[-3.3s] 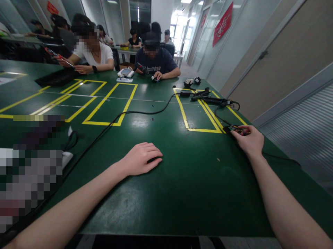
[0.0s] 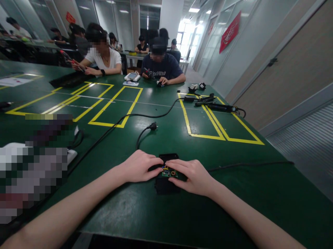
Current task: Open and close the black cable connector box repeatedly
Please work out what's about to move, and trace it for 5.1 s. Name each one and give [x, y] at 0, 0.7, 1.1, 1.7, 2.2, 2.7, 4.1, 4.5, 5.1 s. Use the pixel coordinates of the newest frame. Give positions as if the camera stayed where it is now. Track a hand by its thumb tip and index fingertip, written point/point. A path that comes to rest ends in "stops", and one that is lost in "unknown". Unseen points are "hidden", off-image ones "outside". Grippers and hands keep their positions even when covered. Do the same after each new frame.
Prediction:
black power cable with inline circuit board: [169, 172] [164, 165] [166, 163] [166, 168] [165, 172] [164, 167] [165, 166] stops
black connector box base: [166, 187] [164, 177] [167, 178] [167, 178] [167, 178] [164, 172] stops
left hand: [161, 169]/[163, 166] [158, 163]/[159, 161] [158, 160]/[161, 156] [158, 172]/[154, 167] [158, 180]/[156, 168] [153, 167]/[157, 161] [153, 165]/[149, 170] [154, 165]/[150, 169] [161, 172]/[161, 152]
right hand: [170, 178]/[164, 166] [168, 170]/[159, 161] [174, 164]/[168, 156] [179, 167]/[177, 167] [177, 171]/[177, 171] [175, 167]/[174, 166] [176, 169]/[175, 171] [177, 168]/[174, 169] [176, 160]/[169, 152]

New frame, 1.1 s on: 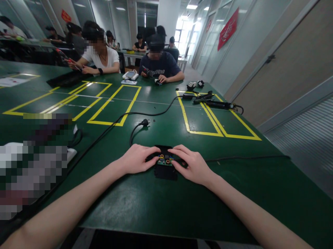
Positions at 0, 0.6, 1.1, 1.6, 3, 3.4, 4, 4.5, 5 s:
black power cable with inline circuit board: [165, 160] [165, 165] [165, 168] [163, 164] [164, 163] [164, 162] [164, 161] [164, 164] [164, 164]
black connector box base: [166, 173] [166, 173] [166, 173] [163, 168] stops
left hand: [158, 157]/[160, 154] [157, 169]/[153, 164] [157, 177]/[155, 165] [152, 164]/[156, 158] [152, 162]/[148, 167] [153, 162]/[149, 166] [160, 169]/[160, 149] [159, 172]/[157, 157] [158, 172]/[160, 151]
right hand: [173, 161]/[167, 153] [178, 164]/[176, 164] [176, 167]/[176, 167] [175, 164]/[173, 163] [175, 166]/[174, 167] [176, 165]/[173, 166] [175, 156]/[168, 149] [174, 156]/[171, 158] [175, 157]/[168, 147]

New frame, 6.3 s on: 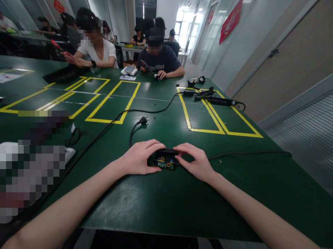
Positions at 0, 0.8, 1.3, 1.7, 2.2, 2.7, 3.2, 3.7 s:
black connector box lid: [167, 152] [167, 153] [166, 158] [165, 160] [166, 161] [167, 160] [168, 159] [168, 156]
left hand: [159, 169]/[165, 149] [160, 168]/[165, 151] [161, 166]/[163, 157] [164, 165]/[165, 157] [164, 165]/[169, 155] [165, 165]/[172, 147] [162, 160]/[171, 147] [167, 164]/[161, 154]
right hand: [177, 156]/[171, 151] [176, 158]/[173, 154] [170, 169]/[169, 160] [169, 167]/[164, 158] [170, 166]/[166, 159] [175, 164]/[170, 160] [171, 167]/[169, 161] [176, 163]/[173, 157]

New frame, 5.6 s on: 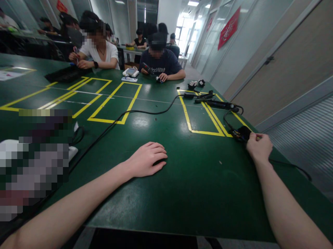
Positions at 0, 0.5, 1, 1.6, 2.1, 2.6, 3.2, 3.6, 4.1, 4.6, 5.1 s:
black power cable with inline circuit board: [237, 135] [239, 134] [241, 134] [240, 134] [223, 141] [202, 150] [175, 163] [174, 165] [173, 164] [172, 160] [169, 154]
black connector box lid: [244, 131] hidden hidden hidden hidden hidden [171, 152] [172, 155] [171, 151] [170, 149] [170, 146]
black connector box base: [239, 140] [239, 140] [239, 140] [239, 140] [222, 149] [202, 159] [176, 173] [174, 179] [173, 179] [173, 173] [171, 170]
left hand: [166, 162]/[168, 160] [166, 162]/[168, 160] [166, 163]/[167, 160] [166, 163]/[167, 161] [166, 163]/[166, 161] [165, 164]/[166, 162] [169, 169]/[167, 159] [169, 172]/[167, 163] [169, 171]/[170, 158] [162, 160]/[163, 157] [161, 153]/[159, 152]
right hand: [251, 134]/[250, 134] [241, 133]/[249, 132] [236, 135]/[242, 136] [236, 135]/[243, 134] unknown

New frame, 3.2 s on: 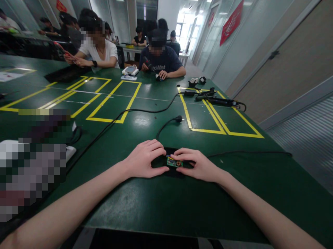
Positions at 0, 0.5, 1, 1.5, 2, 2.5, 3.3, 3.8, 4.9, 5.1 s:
black power cable with inline circuit board: [174, 162] [173, 164] [172, 163] [171, 160] [169, 153] [169, 155] [168, 154] [169, 153] [167, 161] [169, 161]
black connector box lid: [171, 151] [171, 154] [171, 150] [169, 148] [170, 145] [170, 145] [169, 143] stops
black connector box base: [175, 173] [173, 179] [172, 179] [172, 173] [171, 170] [171, 170] [168, 168] [169, 165] stops
left hand: [169, 168]/[166, 158] [169, 172]/[166, 162] [168, 170]/[170, 157] [161, 160]/[163, 156] [160, 152]/[159, 151] [165, 177]/[161, 153] [161, 159]/[161, 146] [156, 152]/[154, 154] [155, 154]/[149, 160] [158, 152]/[153, 158]
right hand: [177, 167]/[170, 159] [175, 171]/[167, 158] [175, 169]/[166, 158] [174, 164]/[168, 155] [181, 155]/[179, 152] [181, 155]/[183, 157] [176, 163]/[174, 147] [182, 154]/[182, 154] [180, 156]/[187, 164] [181, 156]/[185, 164]

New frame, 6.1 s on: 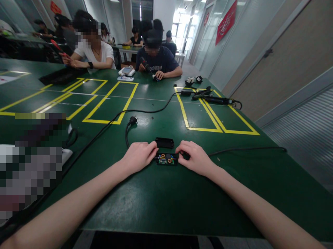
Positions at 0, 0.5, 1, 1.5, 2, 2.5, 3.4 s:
black connector box lid: [165, 142] [165, 145] [166, 148] [168, 149] [168, 149] [169, 151] [167, 159]
left hand: [156, 149]/[153, 151] [161, 169]/[160, 149] [159, 166]/[160, 156] [159, 166]/[161, 156] [159, 167]/[161, 156] [161, 167]/[160, 161] [161, 172]/[159, 155]
right hand: [180, 155]/[176, 156] [177, 151]/[169, 148] [175, 154]/[169, 145] [176, 156]/[170, 146] [176, 156]/[171, 147] [174, 156]/[170, 153] [172, 166]/[171, 162]

